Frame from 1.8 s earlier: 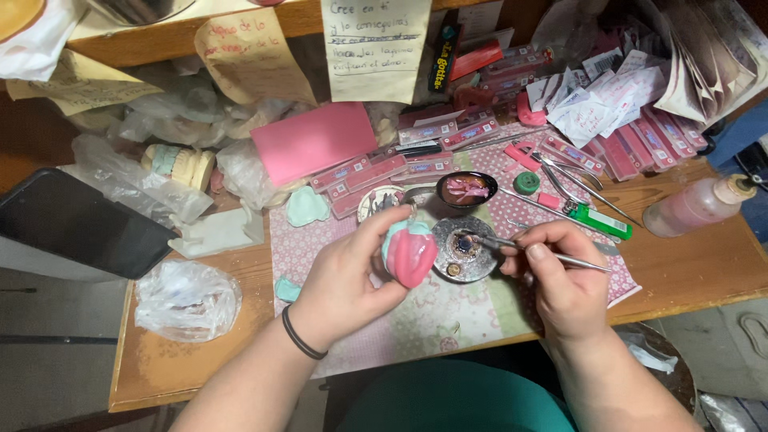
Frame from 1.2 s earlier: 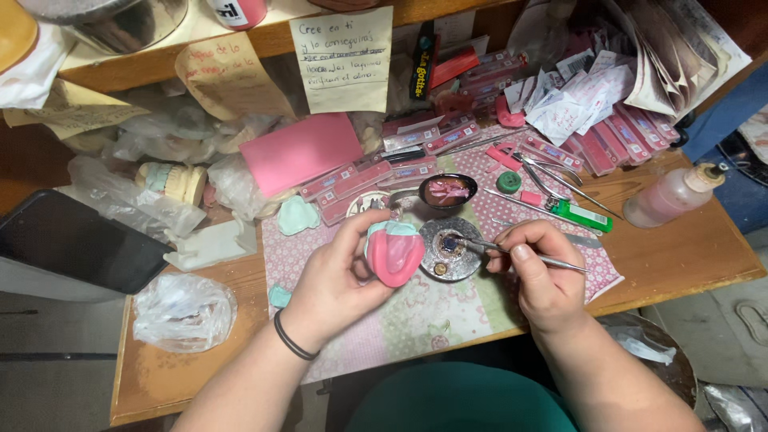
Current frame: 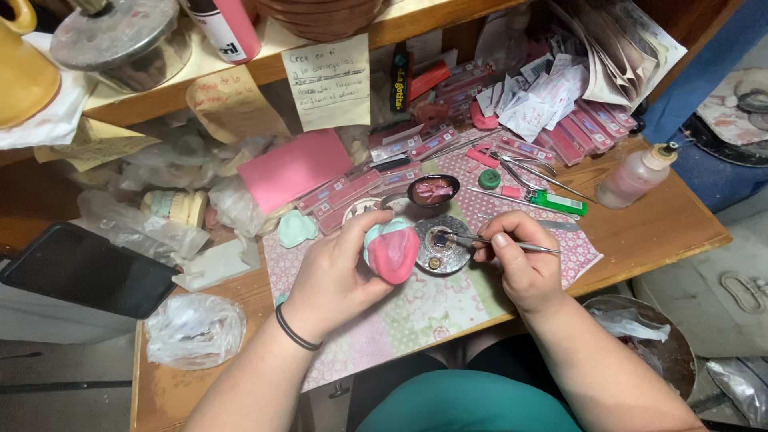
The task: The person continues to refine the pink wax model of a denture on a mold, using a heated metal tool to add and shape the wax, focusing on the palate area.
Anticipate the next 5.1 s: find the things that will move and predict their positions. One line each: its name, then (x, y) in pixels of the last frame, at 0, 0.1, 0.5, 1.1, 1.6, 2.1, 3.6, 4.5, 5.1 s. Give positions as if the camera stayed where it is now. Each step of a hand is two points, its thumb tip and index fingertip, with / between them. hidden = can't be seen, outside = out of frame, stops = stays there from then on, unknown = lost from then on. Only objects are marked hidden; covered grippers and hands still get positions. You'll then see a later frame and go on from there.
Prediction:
metal wax carving tool: (498, 244) (498, 244) (499, 242) (472, 279) (468, 287) (470, 286) (499, 212) (466, 281) (476, 261)
right hand: (496, 235)/(486, 240) (495, 237)/(486, 240) (498, 237)/(488, 241) (465, 282)/(457, 277) (463, 290)/(451, 285) (464, 291)/(452, 286) (496, 203)/(485, 202) (461, 284)/(451, 278) (466, 265)/(455, 261)

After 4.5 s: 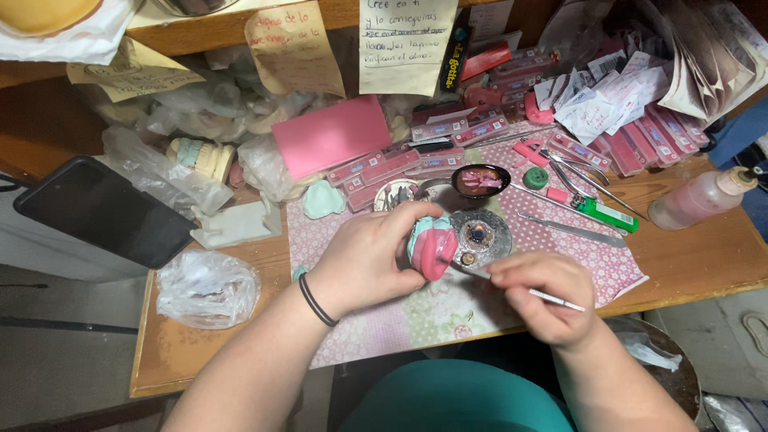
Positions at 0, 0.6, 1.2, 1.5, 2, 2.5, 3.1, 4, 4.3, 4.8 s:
pink wax denture model on green cast: (432, 247) (431, 246) (422, 240) (428, 243) (429, 244) (428, 245) (421, 237) (423, 240) (421, 237) (418, 233)
metal wax carving tool: (512, 284) (527, 265) (558, 212) (553, 243) (514, 271) (535, 245) (561, 227) (502, 286) (533, 242) (552, 214)
left hand: (419, 281)/(439, 212) (418, 282)/(438, 212) (428, 281)/(430, 207) (420, 277)/(439, 202) (414, 281)/(437, 209) (419, 283)/(437, 209) (424, 277)/(434, 179) (418, 271)/(441, 200) (414, 272)/(437, 197) (405, 271)/(434, 192)
right hand: (507, 287)/(495, 279) (516, 268)/(502, 261) (554, 203)/(541, 201) (557, 240)/(539, 233) (509, 279)/(498, 267) (536, 250)/(522, 234) (556, 217)/(541, 211) (494, 300)/(478, 280) (536, 258)/(523, 239) (552, 210)/(538, 203)

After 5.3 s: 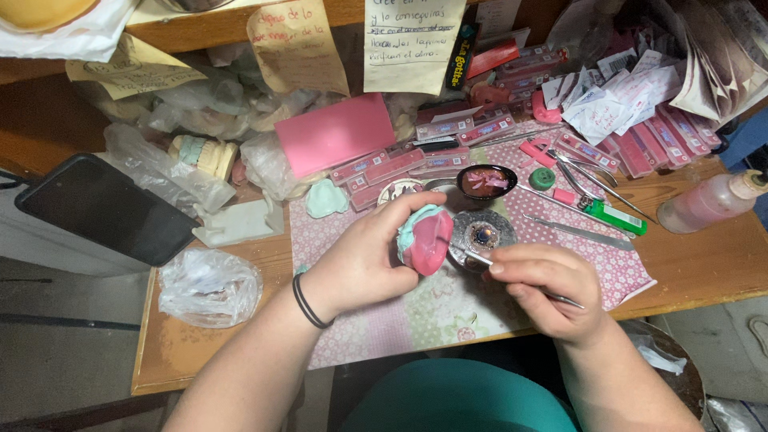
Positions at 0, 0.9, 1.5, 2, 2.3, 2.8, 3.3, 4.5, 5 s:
metal wax carving tool: (514, 274) (507, 292) (568, 212) (563, 237) (515, 274) (506, 289) (506, 284) (504, 263) (507, 271)
left hand: (407, 272)/(444, 194) (408, 277)/(449, 199) (423, 278)/(433, 206) (414, 270)/(438, 197) (415, 271)/(441, 201) (433, 262)/(439, 200) stops
right hand: (509, 286)/(493, 272) (499, 302)/(483, 289) (569, 204)/(555, 199) (571, 235)/(551, 225) (520, 288)/(501, 274) (507, 306)/(491, 285) (513, 313)/(495, 284) (515, 283)/(502, 270) (510, 289)/(498, 275)

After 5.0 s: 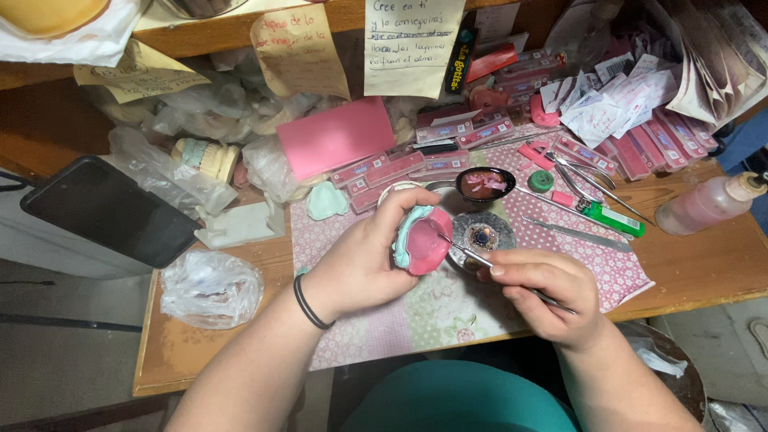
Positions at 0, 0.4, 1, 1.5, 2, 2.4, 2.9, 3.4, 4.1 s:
pink wax denture model on green cast: (422, 239) (420, 235) (422, 233) (418, 226) (416, 226) (421, 237) (435, 259) (432, 255) (434, 263)
metal wax carving tool: (505, 272) (531, 263) (553, 250) (554, 250) (554, 250) (557, 250) (523, 265) (512, 279) (517, 266)
left hand: (428, 266)/(434, 198) (425, 266)/(430, 195) (422, 269)/(430, 197) (425, 268)/(424, 189) (419, 260)/(417, 192) (417, 267)/(414, 201) (423, 282)/(436, 220) (423, 277)/(436, 216) (418, 290)/(442, 226)
right hand: (509, 290)/(496, 276) (535, 277)/(523, 257) (555, 242)/(540, 244) (557, 241)/(544, 244) (558, 241)/(546, 244) (560, 243)/(546, 244) (530, 276)/(514, 267) (514, 293)/(498, 281) (524, 282)/(510, 275)

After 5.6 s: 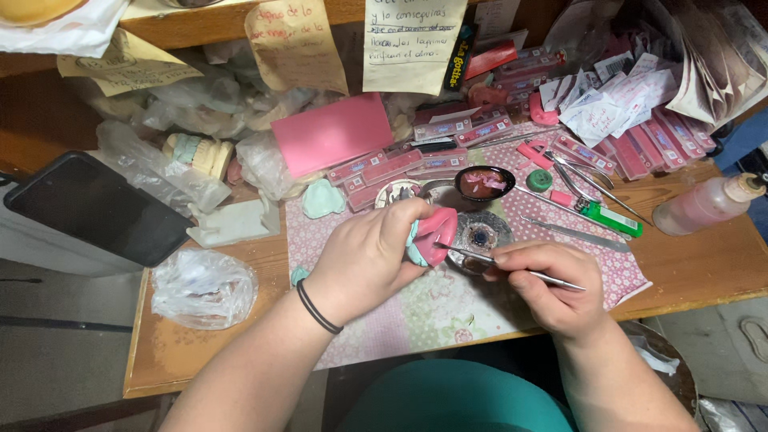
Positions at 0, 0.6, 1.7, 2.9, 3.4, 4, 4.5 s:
metal wax carving tool: (510, 266) (519, 266) (519, 265) (552, 217) (511, 263) (502, 277) (555, 218)
right hand: (505, 277)/(496, 265) (518, 276)/(505, 267) (514, 274)/(503, 265) (557, 215)/(547, 210) (504, 273)/(494, 264) (497, 288)/(486, 278) (557, 212)/(547, 208)

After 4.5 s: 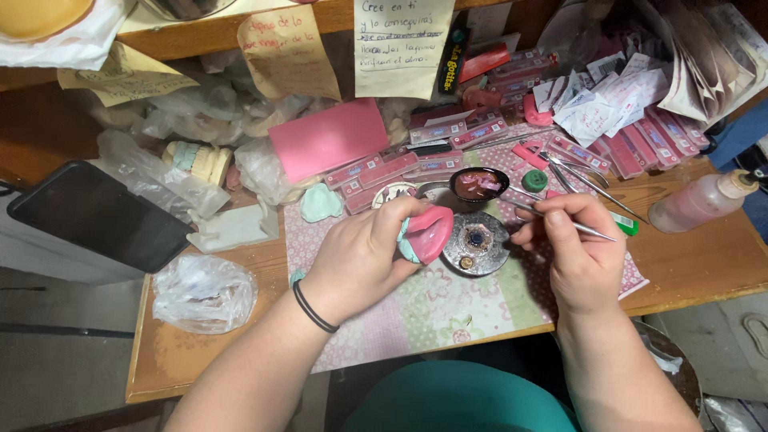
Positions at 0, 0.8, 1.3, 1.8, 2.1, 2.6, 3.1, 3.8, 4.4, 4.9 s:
pink wax denture model on green cast: (425, 235) (426, 234) (424, 235) (424, 235) (425, 236) (425, 235) (419, 226) (399, 217) (404, 214) (435, 254)
metal wax carving tool: (548, 217) (497, 281) (504, 275) (506, 274) (503, 279) (500, 269) (563, 215) (572, 215) (559, 209) (566, 227)
left hand: (418, 264)/(420, 205) (417, 260)/(422, 207) (417, 264)/(419, 206) (418, 264)/(419, 205) (418, 264)/(419, 204) (418, 262)/(421, 204) (426, 271)/(415, 185) (422, 259)/(391, 171) (419, 256)/(401, 163) (424, 294)/(440, 222)
right hand: (550, 211)/(540, 208) (490, 291)/(477, 280) (503, 285)/(490, 273) (503, 286)/(491, 274) (498, 292)/(484, 279) (491, 285)/(481, 269) (566, 219)/(561, 207) (582, 214)/(570, 207) (562, 202)/(551, 199) (573, 225)/(557, 216)

